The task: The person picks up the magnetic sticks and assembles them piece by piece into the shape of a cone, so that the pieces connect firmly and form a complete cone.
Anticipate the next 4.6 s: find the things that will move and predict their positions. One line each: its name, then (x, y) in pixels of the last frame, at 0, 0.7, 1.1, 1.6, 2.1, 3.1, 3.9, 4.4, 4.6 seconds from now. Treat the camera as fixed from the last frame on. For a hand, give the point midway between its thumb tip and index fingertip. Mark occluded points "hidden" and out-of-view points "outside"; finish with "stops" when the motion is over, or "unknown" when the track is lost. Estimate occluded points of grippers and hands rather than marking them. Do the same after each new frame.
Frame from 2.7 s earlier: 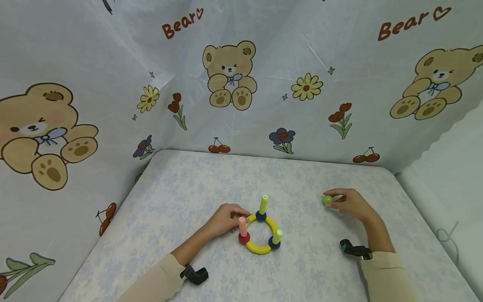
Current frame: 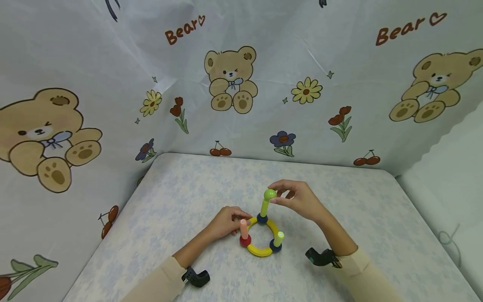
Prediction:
green magnetic ball: (270, 195) (269, 196) (269, 196) (269, 197) (266, 200) (260, 207) stops
left hand: (254, 221) (249, 217) (245, 227) (249, 232) (252, 230) (255, 226) (255, 223) (252, 212) (256, 209)
right hand: (273, 196) (273, 197) (275, 197) (274, 198) (271, 201) (266, 208) (271, 205) (288, 216) (293, 224)

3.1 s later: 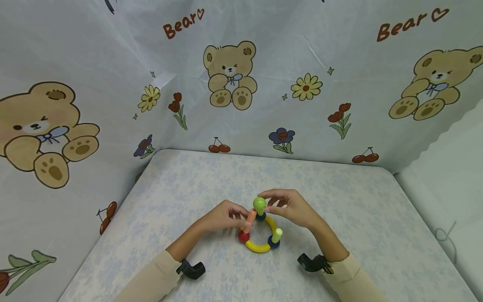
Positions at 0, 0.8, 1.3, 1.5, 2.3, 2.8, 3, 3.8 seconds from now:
left hand: (254, 223) (253, 219) (251, 209) (254, 206) (260, 211) stops
right hand: (265, 205) (270, 202) (286, 213) (292, 221) (282, 236) (278, 232) (277, 231) unknown

